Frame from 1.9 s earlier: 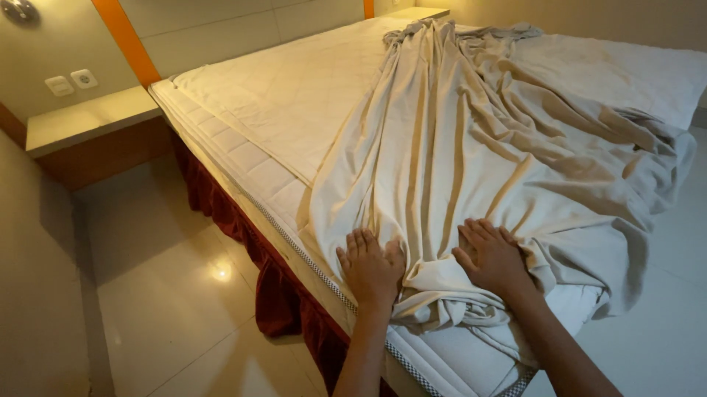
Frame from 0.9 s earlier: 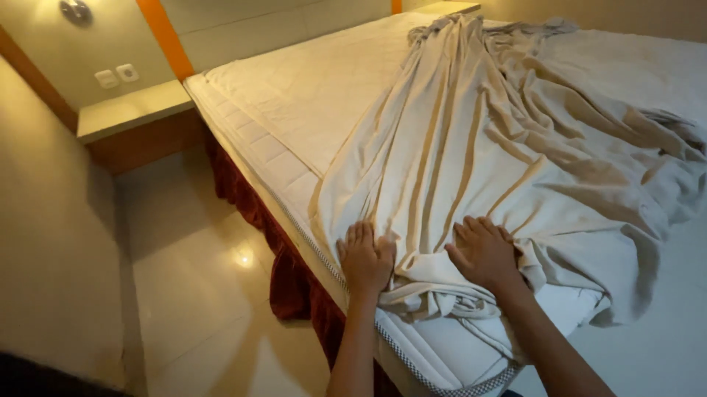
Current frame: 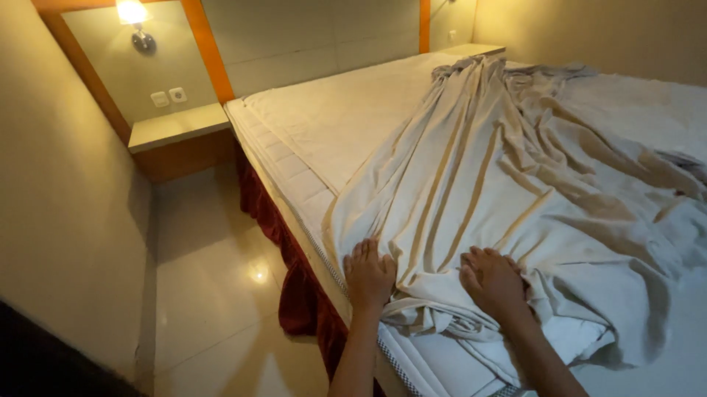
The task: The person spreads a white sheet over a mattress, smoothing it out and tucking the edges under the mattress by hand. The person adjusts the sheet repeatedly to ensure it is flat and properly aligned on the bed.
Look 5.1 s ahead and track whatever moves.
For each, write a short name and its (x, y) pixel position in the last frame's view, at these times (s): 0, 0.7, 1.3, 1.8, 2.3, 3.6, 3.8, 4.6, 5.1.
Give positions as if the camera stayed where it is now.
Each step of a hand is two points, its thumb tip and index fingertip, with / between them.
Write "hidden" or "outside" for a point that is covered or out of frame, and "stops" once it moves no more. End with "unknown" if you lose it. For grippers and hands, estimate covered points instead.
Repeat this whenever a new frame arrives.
white bed sheet: (508, 204) (474, 193) (497, 198) (505, 206) (509, 206) (533, 193) (542, 190) (535, 185) (534, 184)
left hand: (387, 258)/(372, 240) (416, 300)/(388, 271) (415, 334)/(416, 291) (393, 345)/(404, 318) (372, 273)/(354, 254) (370, 195)/(352, 185) (390, 184)/(373, 174) (494, 179)/(479, 164) (502, 177)/(486, 166)
right hand: (465, 270)/(466, 256) (472, 321)/(466, 277) (464, 320)/(460, 285) (456, 358)/(462, 334) (441, 294)/(439, 267) (433, 259)/(428, 230) (451, 249)/(449, 222) (538, 220)/(547, 199) (544, 213)/(549, 197)

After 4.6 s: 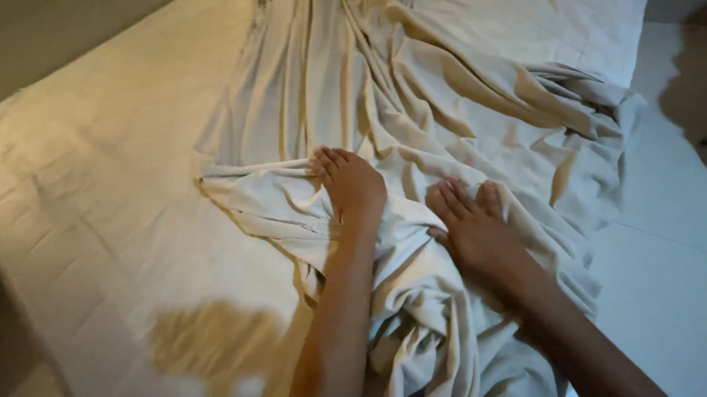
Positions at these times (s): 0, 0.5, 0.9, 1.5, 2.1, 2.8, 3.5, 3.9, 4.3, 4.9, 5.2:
white bed sheet: (414, 165) (412, 166) (404, 174) (387, 182) (403, 165) (387, 152) (387, 146) (400, 166) (429, 171) (438, 220) (444, 266)
left hand: (359, 164)/(332, 146) (369, 158)/(343, 144) (321, 185)/(313, 179) (350, 184)/(329, 170) (387, 178)/(362, 156) (435, 145)/(401, 132) (407, 160)/(382, 162) (428, 191)/(396, 163) (381, 234)/(375, 215) (311, 334)/(297, 303) (297, 368)/(274, 330)
right hand: (430, 234)/(434, 193) (434, 227)/(436, 192) (359, 237)/(370, 194) (358, 281)/(385, 234) (445, 259)/(459, 224) (505, 193)/(510, 173) (456, 217)/(462, 184) (421, 254)/(466, 216) (423, 264)/(425, 271) (360, 369)/(344, 334) outside/(347, 383)

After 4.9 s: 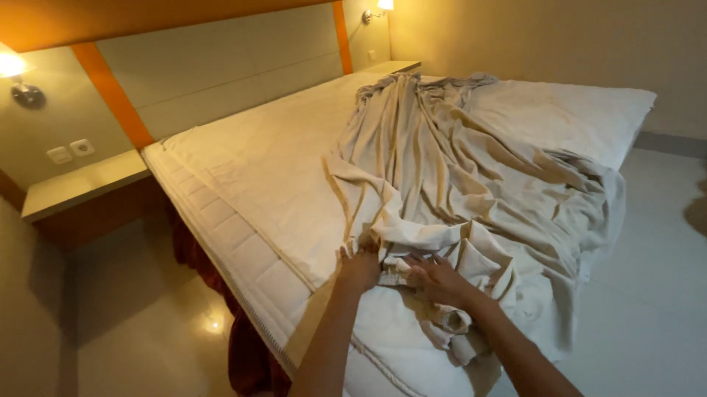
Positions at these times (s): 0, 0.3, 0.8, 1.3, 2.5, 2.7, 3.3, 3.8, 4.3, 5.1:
white bed sheet: (470, 198) (471, 211) (470, 228) (451, 219) (435, 229) (431, 233) (421, 244) (432, 242) (435, 239) (425, 218)
left hand: (382, 265)/(374, 251) (372, 278)/(360, 257) (349, 303)/(337, 279) (353, 302)/(337, 271) (335, 333)/(322, 289) (328, 344)/(316, 298) (307, 384)/(298, 327) (313, 382)/(303, 323) (311, 325)/(300, 297) (335, 239)/(320, 223)
right hand: (415, 271)/(406, 259) (402, 300)/(410, 268) (383, 326)/(377, 302) (385, 316)/(381, 291) (373, 350)/(363, 322) (372, 362)/(355, 338) outside/(331, 388) outside/(340, 379) (365, 318)/(360, 287) (325, 294)/(336, 261)

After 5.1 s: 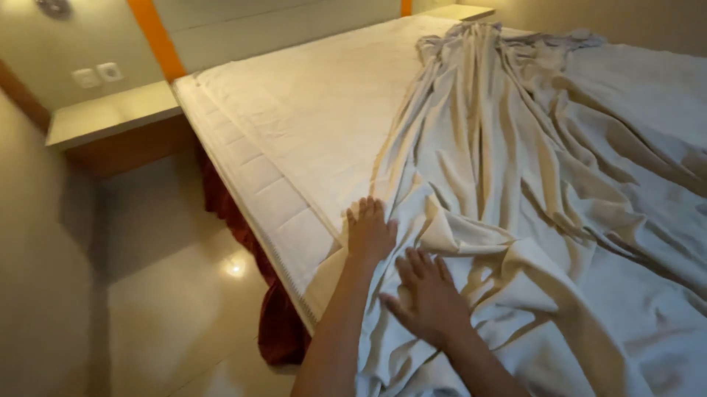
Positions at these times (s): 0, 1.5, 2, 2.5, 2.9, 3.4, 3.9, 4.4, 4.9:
white bed sheet: (530, 215) (475, 231) (454, 234) (461, 225) (481, 237) (532, 276) (535, 278) (535, 287) (578, 276)
left hand: (393, 221)/(376, 199) (284, 258)/(281, 238) (256, 274)/(243, 256) (249, 267)/(243, 259) (329, 272)/(305, 254) (391, 327)/(364, 298) (393, 344)/(364, 314) (404, 364)/(373, 326) (409, 361)/(382, 331)
right hand: (384, 298)/(400, 256) (312, 348)/(307, 320) (296, 360)/(290, 333) (282, 365)/(276, 339) (354, 346)/(342, 319) (502, 357)/(525, 329) (465, 380)/(487, 335) outside/(491, 357) outside/(496, 351)

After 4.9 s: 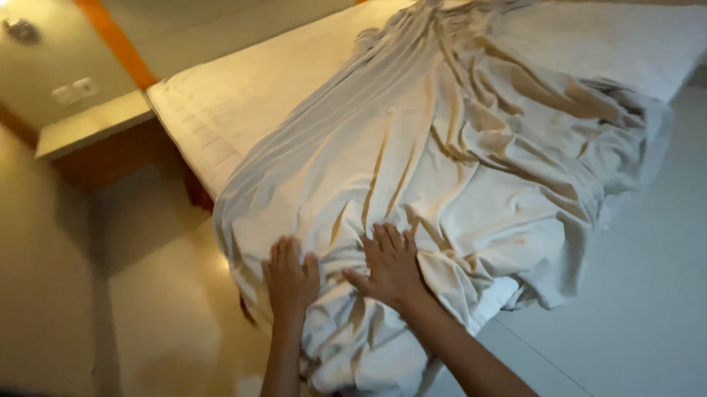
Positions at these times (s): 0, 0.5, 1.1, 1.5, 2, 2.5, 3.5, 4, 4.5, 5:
white bed sheet: (425, 176) (464, 170) (456, 181) (486, 183) (496, 184) (512, 191) (497, 182) (491, 191) (470, 221) (433, 221)
left hand: (310, 256)/(292, 239) (394, 279)/(338, 266) (405, 320)/(340, 299) (402, 338)/(351, 312) (408, 358)/(365, 330) outside/(388, 365) (419, 321)/(370, 292) (400, 358)/(372, 316) (402, 371)/(351, 334) (395, 372)/(332, 338)
right hand: (346, 273)/(366, 237) (381, 275)/(393, 214) (383, 299)/(403, 237) (393, 314)/(407, 251) (403, 336)/(414, 266) (427, 372)/(426, 303) (424, 297)/(422, 251) (430, 316)/(430, 280) (424, 336)/(424, 302) (424, 348)/(423, 310)

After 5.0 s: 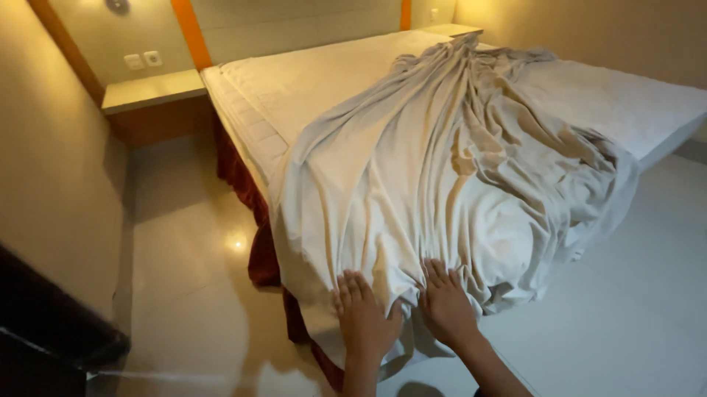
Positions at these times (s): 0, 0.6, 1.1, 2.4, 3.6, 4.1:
white bed sheet: (442, 193) (453, 190) (499, 161) (507, 161) (479, 165) (469, 173)
left hand: (398, 298)/(354, 268) (417, 270)/(369, 255) (509, 243)/(479, 213) (560, 271)/(544, 247) (457, 219)/(435, 200) (467, 224)/(447, 206)
right hand: (422, 291)/(425, 264) (450, 272)/(441, 248) (504, 219)/(505, 192) (549, 230)/(536, 223) (471, 212)/(466, 193) (474, 215)/(464, 204)

